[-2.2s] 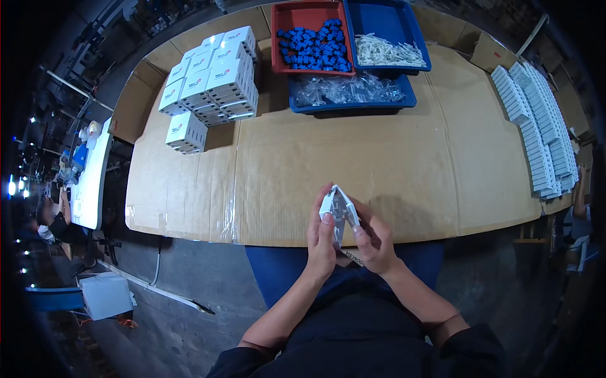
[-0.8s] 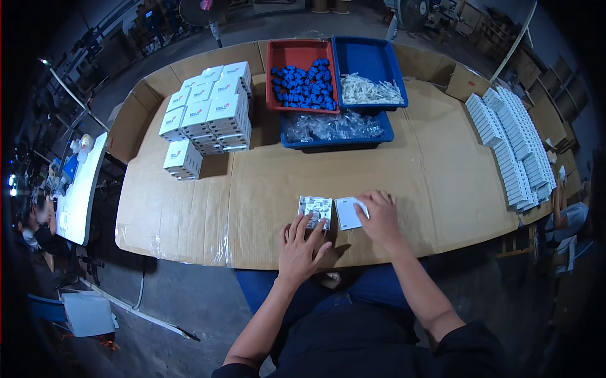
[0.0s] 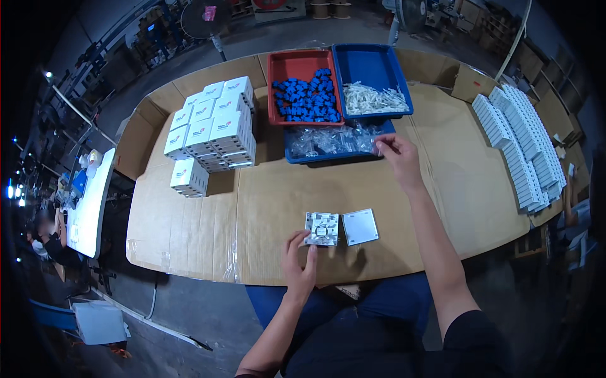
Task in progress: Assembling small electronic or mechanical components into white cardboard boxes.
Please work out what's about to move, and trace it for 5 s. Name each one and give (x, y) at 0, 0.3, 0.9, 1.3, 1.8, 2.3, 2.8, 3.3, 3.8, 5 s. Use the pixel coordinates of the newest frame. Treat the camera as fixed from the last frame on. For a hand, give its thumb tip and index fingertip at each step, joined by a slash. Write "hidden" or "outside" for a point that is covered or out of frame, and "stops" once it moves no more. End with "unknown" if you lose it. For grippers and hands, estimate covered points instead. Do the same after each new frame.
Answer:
small clear plastic bag: (370, 145) (355, 222) (348, 231) (349, 227) (347, 237) (351, 233) (349, 242) (347, 237) (350, 243) (355, 253)
left hand: (320, 250)/(311, 233) (346, 222)/(349, 218) (330, 229)/(334, 225) (332, 234)/(326, 230) (344, 237)/(342, 234) (349, 241)/(346, 239) (339, 236)/(341, 229) (333, 233)/(332, 228) (350, 255)/(348, 231) (346, 244)/(357, 249)
right hand: (379, 144)/(377, 142) (366, 221)/(365, 209) (362, 227)/(359, 219) (361, 234)/(358, 232) (353, 241)/(352, 239) (363, 231)/(369, 226) (355, 241)/(359, 227) (363, 232)/(365, 226) (357, 241)/(352, 236) (350, 245)/(347, 252)

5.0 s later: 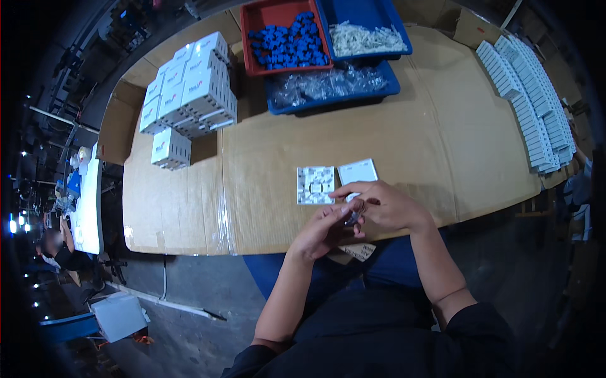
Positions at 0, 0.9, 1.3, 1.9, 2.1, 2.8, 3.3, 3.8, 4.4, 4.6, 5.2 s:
small clear plastic bag: (353, 214) (341, 210) (341, 209) (340, 210) (340, 210) (349, 214) (344, 214) (347, 209) (343, 205) stops
small metal screw: hidden hidden hidden (379, 28) (373, 100) (345, 204) hidden hidden hidden hidden hidden
left hand: (342, 204)/(356, 209) (328, 196)/(355, 204) (329, 195)/(355, 202) (327, 195)/(352, 204) (327, 195)/(354, 202) (337, 201)/(356, 204) (334, 205)/(352, 204) (338, 202)/(352, 204) (328, 192)/(357, 197) stops
right hand: (346, 206)/(344, 213) (384, 44)/(380, 44) (383, 47)/(379, 44) (385, 31)/(380, 33) (377, 100)/(378, 99) (353, 202)/(350, 200) (338, 209)/(337, 204) (343, 200)/(338, 193) (374, 46)/(377, 42) (368, 47)/(372, 39) (378, 18)/(376, 19)

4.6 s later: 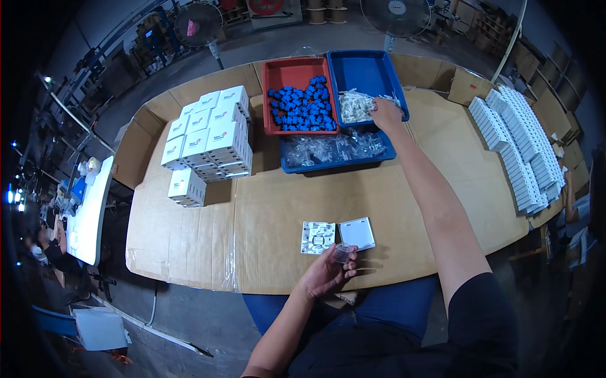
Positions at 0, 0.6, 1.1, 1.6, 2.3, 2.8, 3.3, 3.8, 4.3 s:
white plastic wall plug: hidden (382, 84) (375, 134) (351, 245) hidden hidden hidden hidden hidden
right hand: (371, 111)/(374, 103) (381, 86)/(379, 85) (384, 131)/(381, 129) (359, 242)/(356, 238) (344, 251)/(345, 254) (335, 253)/(338, 250) (363, 157)/(363, 162) (386, 108)/(384, 107) (384, 102)/(384, 98)

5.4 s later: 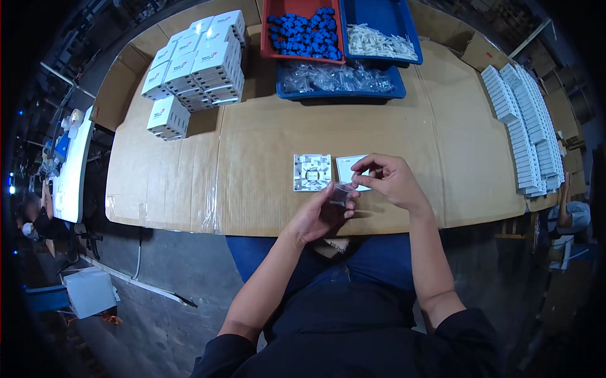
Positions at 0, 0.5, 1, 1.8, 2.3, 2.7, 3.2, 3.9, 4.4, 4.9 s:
white plastic wall plug: hidden hidden hidden hidden hidden (404, 48) (405, 99) (341, 193) hidden hidden
right hand: (358, 177)/(356, 173) (348, 200)/(343, 202) (334, 203)/(333, 203) (378, 94)/(376, 91) (390, 55)/(392, 51) (407, 52)/(401, 49) (408, 100)/(406, 91) (350, 192)/(348, 185) (346, 194)/(344, 195) (343, 199)/(343, 198)

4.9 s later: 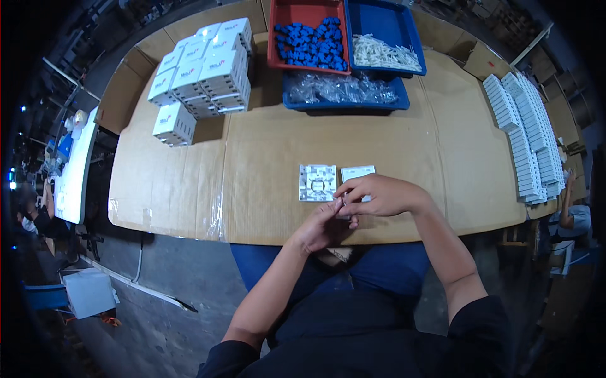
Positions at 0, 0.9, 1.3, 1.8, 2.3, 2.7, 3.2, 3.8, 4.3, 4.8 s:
small clear plastic bag: (344, 209) (346, 208) (344, 208) (351, 187) (364, 213) (362, 216) (364, 210) (359, 199) (358, 200) (353, 204)
thin clear splice sleeve: hidden hidden (412, 36) (404, 140) (370, 205) hidden hidden hidden hidden hidden
left hand: (338, 198)/(355, 201) (336, 194)/(361, 199) (334, 196)/(357, 201) (336, 174)/(361, 172) (351, 201)/(372, 199) (349, 203)/(370, 203) (356, 202)/(371, 203) (351, 195)/(350, 190) stops
right hand: (349, 208)/(348, 207) (407, 53)/(407, 51) (414, 45)/(409, 47) (413, 146)/(412, 140) (384, 209)/(374, 201) (377, 210)/(372, 203) (373, 205)/(375, 197) (366, 193)/(365, 182) (365, 190)/(364, 186) (359, 195)/(357, 192)

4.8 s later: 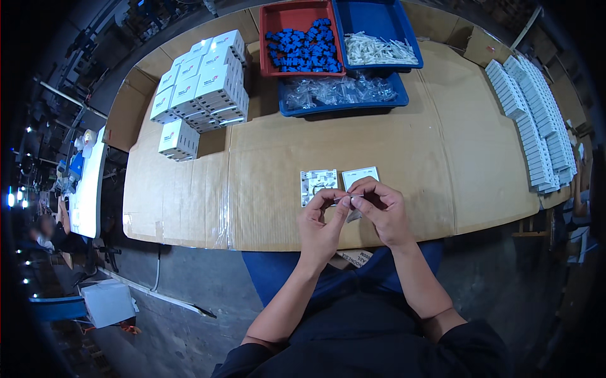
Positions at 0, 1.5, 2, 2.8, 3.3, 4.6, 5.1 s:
small clear plastic bag: (351, 209) (350, 198) (340, 201) (322, 188) (320, 193) (320, 184) (320, 184)
left hand: (347, 201)/(347, 196) (336, 199)/(336, 195) (331, 207)/(329, 197) (312, 194)/(313, 188) (310, 213)/(310, 197) (320, 210)/(307, 176) (318, 206)/(305, 174)
right hand: (357, 200)/(355, 197) (365, 199)/(364, 174) (353, 203)/(348, 195) (335, 193)/(334, 186) (334, 197)/(334, 194) (337, 25)/(332, 19) (335, 10)/(336, 6)

